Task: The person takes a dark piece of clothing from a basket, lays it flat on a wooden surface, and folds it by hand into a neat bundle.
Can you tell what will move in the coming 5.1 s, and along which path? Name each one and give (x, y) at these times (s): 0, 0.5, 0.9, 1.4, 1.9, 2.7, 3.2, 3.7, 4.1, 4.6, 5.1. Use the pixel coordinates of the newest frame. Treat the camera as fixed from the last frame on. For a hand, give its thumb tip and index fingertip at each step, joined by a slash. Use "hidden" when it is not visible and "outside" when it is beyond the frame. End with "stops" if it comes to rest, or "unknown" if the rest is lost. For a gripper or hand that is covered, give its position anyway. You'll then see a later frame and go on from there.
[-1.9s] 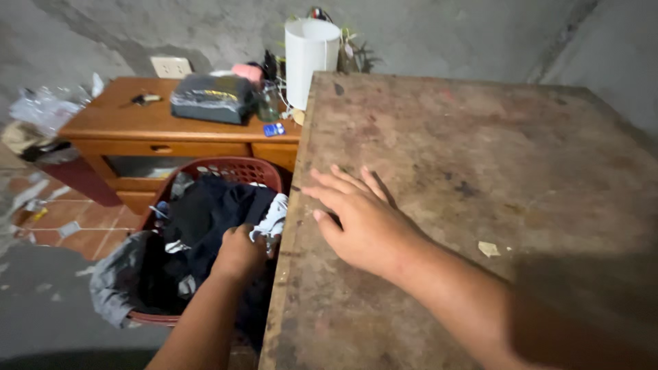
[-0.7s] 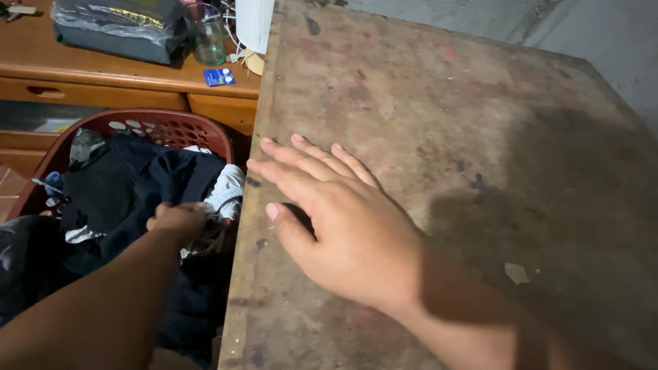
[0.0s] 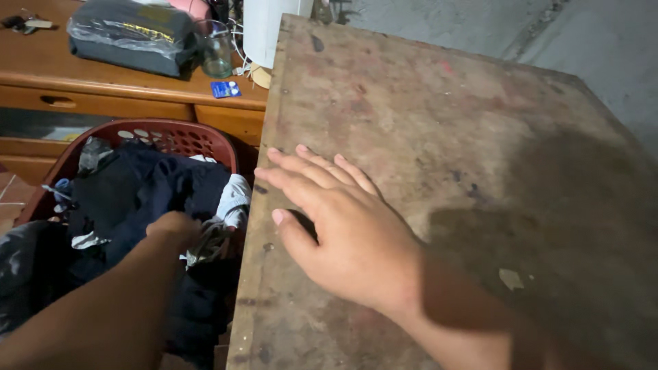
dark navy shorts: (168, 197) (156, 206) (177, 212) (316, 150) (553, 225) outside outside outside outside outside hidden
left hand: (199, 224)/(190, 236) (159, 226)/(154, 223) (138, 191)/(138, 186) outside (454, 104)/(477, 106) (560, 124)/(584, 129) (627, 146)/(597, 121) (544, 183)/(539, 144) outside outside outside
right hand: (281, 218)/(267, 173) (289, 230)/(271, 181) (313, 241)/(299, 200) (374, 207)/(373, 169) (554, 175)/(542, 158) (653, 150)/(612, 134) outside/(632, 142) (571, 224)/(554, 211) (641, 223)/(626, 199) outside outside

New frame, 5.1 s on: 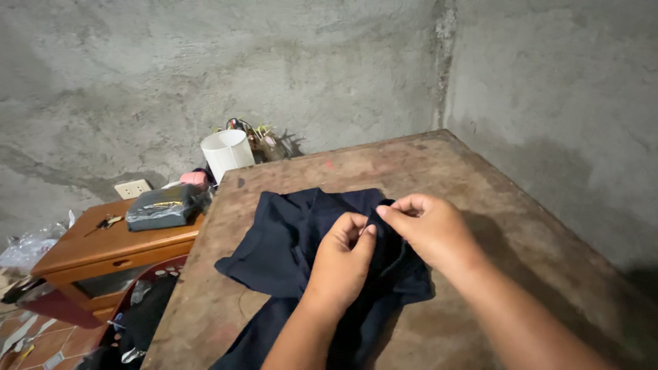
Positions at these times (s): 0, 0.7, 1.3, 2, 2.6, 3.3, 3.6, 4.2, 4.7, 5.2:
dark navy shorts: (314, 252) (313, 261) (306, 268) (301, 270) (302, 267) (296, 270) (319, 271) (368, 247) (381, 255) (370, 256)
left hand: (376, 228)/(377, 232) (385, 238)/(378, 248) (359, 228)/(371, 244) (347, 231)/(367, 245) (345, 234)/(365, 242) (327, 229)/(354, 233) (297, 201)/(323, 208) (319, 186)/(353, 190) (332, 217)/(338, 220) (336, 193)/(331, 194)
right hand: (384, 209)/(389, 212) (381, 217)/(386, 231) (371, 230)/(368, 237) (368, 234)/(365, 243) (368, 233)/(366, 239) (357, 238)/(368, 241) (380, 274)/(369, 251) (373, 196)/(377, 158) (367, 211)/(365, 200) (368, 222)/(363, 216)

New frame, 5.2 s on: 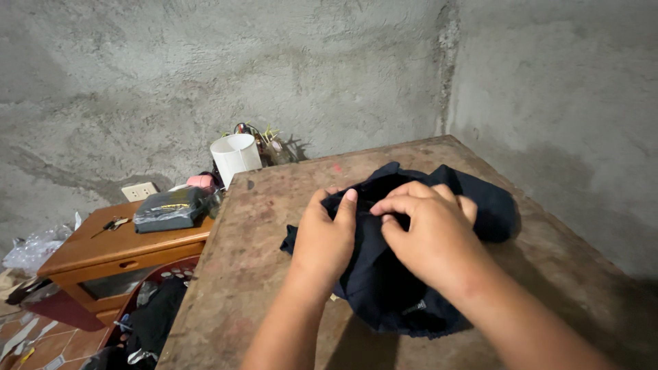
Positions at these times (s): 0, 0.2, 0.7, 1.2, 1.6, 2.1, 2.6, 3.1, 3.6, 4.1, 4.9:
dark navy shorts: (386, 252) (387, 252) (390, 255) (394, 259) (390, 260) (391, 261) (389, 262) (395, 259) (401, 258) (398, 247) (393, 249)
left hand: (354, 192)/(347, 194) (365, 196)/(352, 192) (375, 195)/(357, 186) (370, 193)/(360, 203) (369, 191)/(360, 200) (363, 210)/(356, 213) (360, 207)/(355, 212) (367, 208)/(356, 218) (371, 207)/(360, 216) (365, 199)/(348, 222) (319, 168)/(322, 170)
right hand: (383, 220)/(379, 214) (376, 217)/(385, 213) (385, 212)/(393, 212) (377, 220)/(391, 226) (378, 222)/(390, 216) (379, 222)/(388, 212) (376, 230)/(388, 210) (387, 224)/(384, 223) (393, 221)/(391, 225) (416, 208)/(420, 211) (417, 207)/(397, 168)

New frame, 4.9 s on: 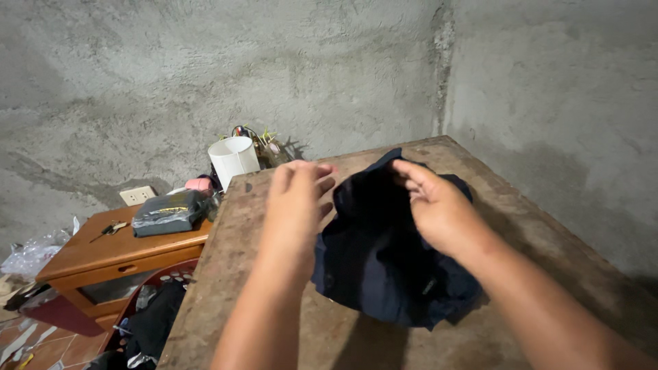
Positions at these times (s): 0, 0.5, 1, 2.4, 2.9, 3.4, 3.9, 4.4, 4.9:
dark navy shorts: (391, 247) (404, 265) (391, 268) (365, 267) (372, 282) (367, 280) (370, 266) (364, 267) (375, 269)
left hand: (314, 166)/(317, 168) (338, 171)/(367, 184) (300, 179)/(323, 180) (291, 186)/(286, 194) (366, 205)/(360, 200) (359, 269)/(354, 249) (329, 240)/(329, 230) (274, 215)/(270, 212) (370, 247)/(356, 229)
right hand: (414, 203)/(393, 165) (403, 212)/(393, 193) (446, 166)/(430, 161) (367, 198)/(353, 197) (399, 257)/(370, 245) (380, 257)/(376, 233) (429, 169)/(422, 162) (451, 181)/(459, 179) (396, 184)/(395, 171)

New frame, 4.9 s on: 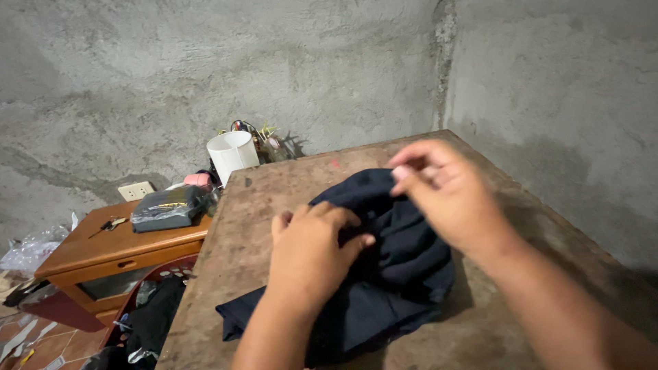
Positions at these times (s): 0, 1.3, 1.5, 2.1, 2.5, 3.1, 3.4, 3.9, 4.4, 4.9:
dark navy shorts: (375, 262) (355, 255) (349, 263) (370, 253) (355, 256) (383, 227) (374, 239) (386, 240) (385, 252) (389, 271)
left hand: (370, 240)/(356, 222) (286, 185)/(289, 182) (334, 179)/(338, 173) (360, 255)/(349, 272) (361, 322)/(377, 296) (292, 218)/(278, 203) (356, 239)/(341, 202) (335, 244)/(345, 236) (353, 210)/(328, 207) (356, 239)/(346, 238)
right hand: (396, 177)/(395, 165) (393, 202)/(393, 176) (367, 208)/(363, 190) (474, 139)/(513, 102) (383, 205)/(379, 191) (427, 160)/(439, 134) (378, 218)/(372, 206) (382, 163)/(378, 169) (384, 157)/(369, 165) (387, 210)/(373, 198)

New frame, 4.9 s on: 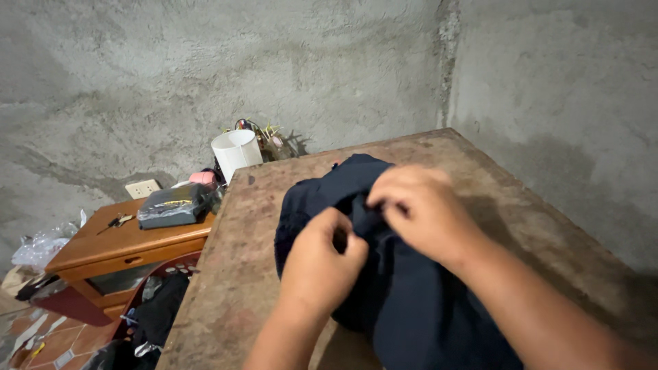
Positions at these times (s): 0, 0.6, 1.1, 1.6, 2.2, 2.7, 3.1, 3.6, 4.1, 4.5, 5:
dark navy shorts: (391, 267) (390, 272) (393, 256) (396, 277) (404, 241) (405, 260) (399, 264) (394, 269) (399, 254) (405, 262) (397, 265)
left hand: (357, 235)/(348, 234) (349, 237)/(337, 232) (320, 226)/(323, 193) (332, 212)/(335, 199) (286, 209)/(294, 213) (253, 203)/(280, 201) (251, 212)/(277, 211) (259, 214)/(285, 214) (253, 213)/(280, 210) (265, 215)/(282, 214) (274, 219)/(284, 220)
right hand: (390, 207)/(375, 195) (382, 233)/(376, 217) (412, 174)/(404, 172) (362, 238)/(362, 218) (464, 132)/(455, 128) (485, 159)/(479, 158) (454, 167)/(454, 185) (424, 252)/(408, 236) (476, 131)/(465, 139) (497, 139)/(501, 134) (423, 209)/(441, 225)

